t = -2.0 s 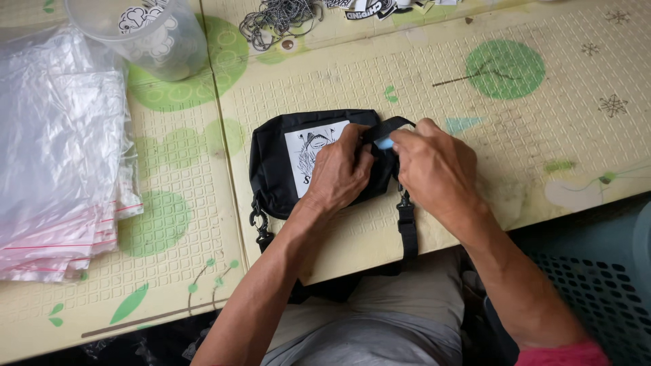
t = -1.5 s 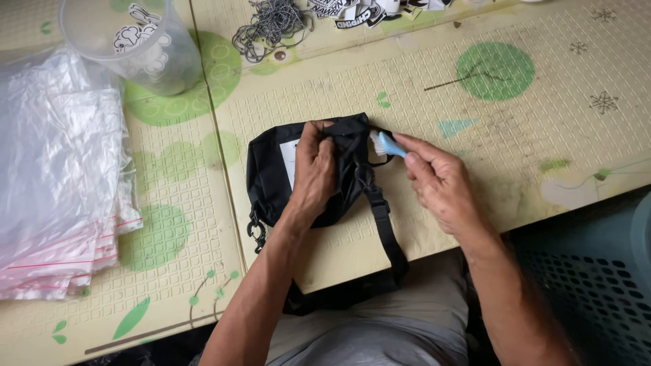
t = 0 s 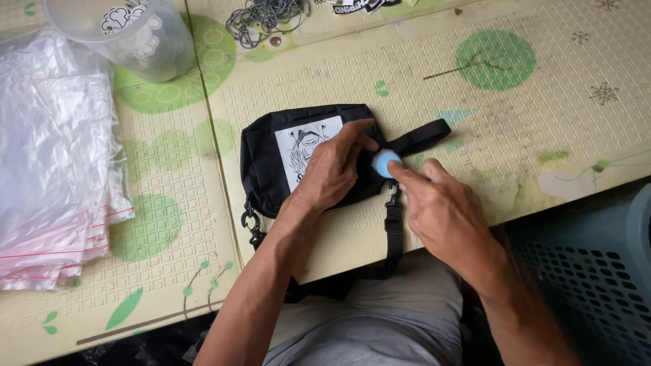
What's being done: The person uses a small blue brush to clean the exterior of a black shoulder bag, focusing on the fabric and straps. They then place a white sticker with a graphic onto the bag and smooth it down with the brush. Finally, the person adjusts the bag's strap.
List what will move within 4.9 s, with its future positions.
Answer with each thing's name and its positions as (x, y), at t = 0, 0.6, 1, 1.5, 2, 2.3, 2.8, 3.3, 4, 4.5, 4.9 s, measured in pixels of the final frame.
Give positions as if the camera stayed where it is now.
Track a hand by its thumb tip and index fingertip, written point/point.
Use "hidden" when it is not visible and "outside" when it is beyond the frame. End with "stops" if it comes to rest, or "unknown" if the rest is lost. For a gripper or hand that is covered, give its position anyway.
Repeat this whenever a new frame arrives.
small blue brush: (393, 168) (342, 213) (361, 209) (387, 204) (346, 197) (341, 202) (278, 208) (406, 186) (418, 188) (437, 203) (437, 220)
left hand: (357, 148)/(372, 124) (354, 116)/(367, 116) (356, 120)/(370, 120) (354, 172)/(369, 167) (365, 159)/(345, 163) (373, 146)/(356, 150) (365, 138)/(359, 147) (368, 145)/(350, 148) (387, 188)/(398, 155) (387, 189)/(399, 165) (387, 188)/(398, 166)
right hand: (406, 187)/(391, 162) (363, 233)/(343, 202) (288, 288)/(275, 292) (400, 219)/(389, 196) (364, 215)/(352, 186) (358, 219)/(348, 194) (297, 220)/(288, 209) (420, 206)/(414, 180) (431, 197)/(417, 178) (454, 212)/(431, 197) (455, 237)/(436, 216)

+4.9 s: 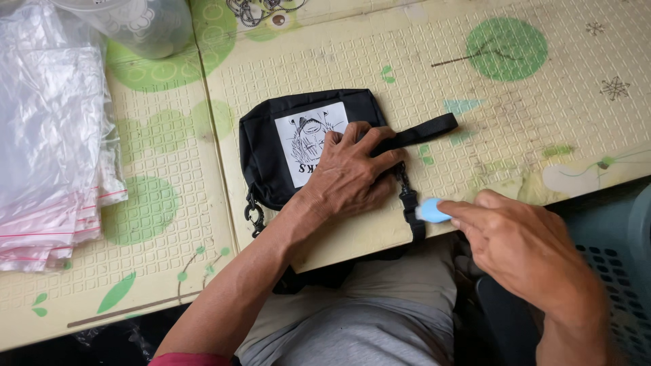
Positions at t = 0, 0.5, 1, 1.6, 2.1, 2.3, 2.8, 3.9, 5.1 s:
black shoulder bag with white graphic patch: (312, 146) (313, 146) (313, 146) (314, 144) (313, 142) (313, 142) (300, 136) stops
small blue brush: (440, 211) (423, 207) (459, 191) (423, 203) (440, 207) (466, 215) (467, 122) stops
left hand: (389, 178)/(401, 155) (398, 178)/(403, 155) (396, 177)/(414, 176) (422, 180)/(405, 185) (420, 179)/(408, 183) (418, 173)/(408, 176) (396, 174)/(412, 140) (296, 192)/(292, 181) (279, 151)/(265, 158)
right hand: (458, 229)/(439, 208) (439, 217)/(420, 197) (475, 207)/(463, 180) (447, 217)/(422, 198) (460, 227)/(439, 196) (474, 225)/(455, 199) (472, 137)/(473, 129) (342, 195)/(342, 180) (282, 196)/(284, 188)

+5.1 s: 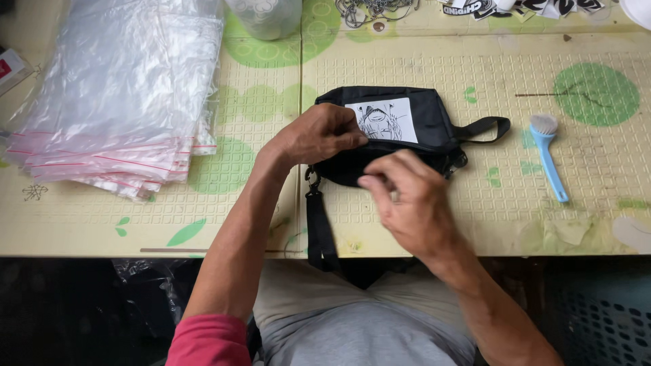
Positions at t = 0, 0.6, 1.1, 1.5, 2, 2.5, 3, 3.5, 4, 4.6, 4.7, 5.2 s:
black shoulder bag with white graphic patch: (384, 134) (374, 133) (374, 133) (371, 134) (369, 134) (372, 132) (381, 133) (379, 133) (379, 129) (382, 123) stops
left hand: (364, 141)/(350, 145) (338, 91)/(359, 134) (328, 87)/(354, 129) (320, 83)/(351, 129) (329, 88)/(351, 133) (339, 96)/(351, 136) (376, 178)/(379, 164) (374, 160)/(371, 157) (383, 159)/(372, 154) (405, 157)/(389, 132) (405, 151)/(389, 138) (399, 155)/(385, 141)
right hand: (363, 180)/(368, 173) (309, 167)/(312, 159) (311, 171)/(319, 155) (311, 163)/(317, 158) (315, 161)/(313, 160) (345, 183)/(344, 175) (439, 202)/(423, 188) (416, 187)/(421, 184) (432, 147)/(434, 115) (430, 133)/(446, 120) (430, 135)/(443, 119) (419, 139)/(437, 108)

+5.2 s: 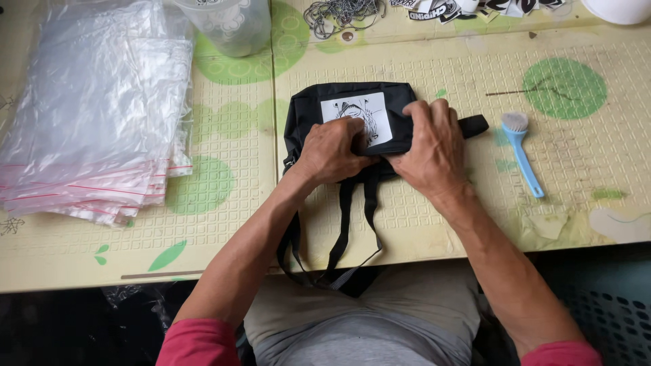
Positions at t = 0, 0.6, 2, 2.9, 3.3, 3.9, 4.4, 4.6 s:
left hand: (375, 161)/(359, 149) (364, 158)/(353, 139) (359, 122)/(351, 143) (362, 161)/(352, 153) (363, 157)/(356, 154) stops
right hand: (393, 145)/(407, 113) (394, 150)/(402, 116) (390, 277)/(383, 248) (371, 202)/(410, 184) (392, 171)/(390, 165) (372, 198)/(397, 158) (377, 194)/(379, 190) (380, 169)/(378, 161)

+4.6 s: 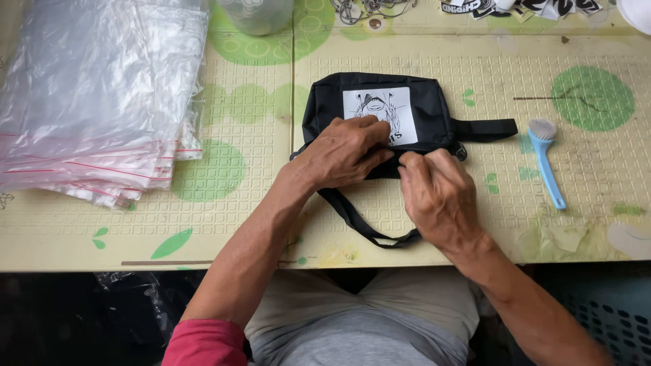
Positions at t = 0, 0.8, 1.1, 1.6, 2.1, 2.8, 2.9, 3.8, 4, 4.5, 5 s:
left hand: (389, 152)/(382, 148) (387, 152)/(371, 148) (388, 153)/(385, 150) (394, 153)/(392, 149) (394, 153)/(393, 149) (384, 154)/(384, 149) (383, 155)/(385, 149) (382, 151)/(377, 152) (381, 149)/(383, 148) (383, 151)/(384, 148) (398, 157)/(395, 156)
right hand: (404, 168)/(404, 160) (433, 161)/(458, 110) (419, 187)/(437, 172) (421, 125)/(458, 127) (432, 136)/(450, 102) (438, 134)/(454, 101) (439, 133)/(451, 100) (455, 146)/(442, 154) (441, 141)/(437, 153) (423, 146)/(437, 148) (437, 124)/(446, 96)

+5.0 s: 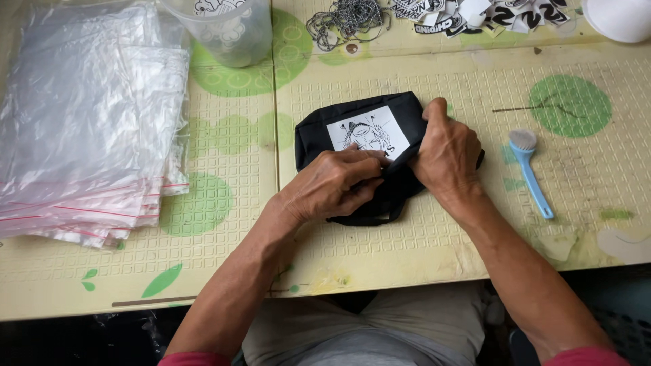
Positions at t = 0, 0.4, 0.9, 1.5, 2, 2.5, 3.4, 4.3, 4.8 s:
left hand: (382, 181)/(380, 181) (378, 183)/(377, 182) (382, 180)/(376, 183) (378, 176)/(373, 182) (371, 180)/(367, 180) (368, 153)/(359, 172) (371, 189)/(372, 175) (381, 183)/(378, 177) (375, 185)/(372, 179)
right hand: (422, 143)/(428, 117) (416, 159)/(422, 124) (411, 168)/(418, 121) (417, 157)/(430, 128) (420, 154)/(436, 129) (359, 216)/(366, 213) (413, 199)/(424, 200) (427, 189)/(434, 190) (423, 182)/(423, 174)

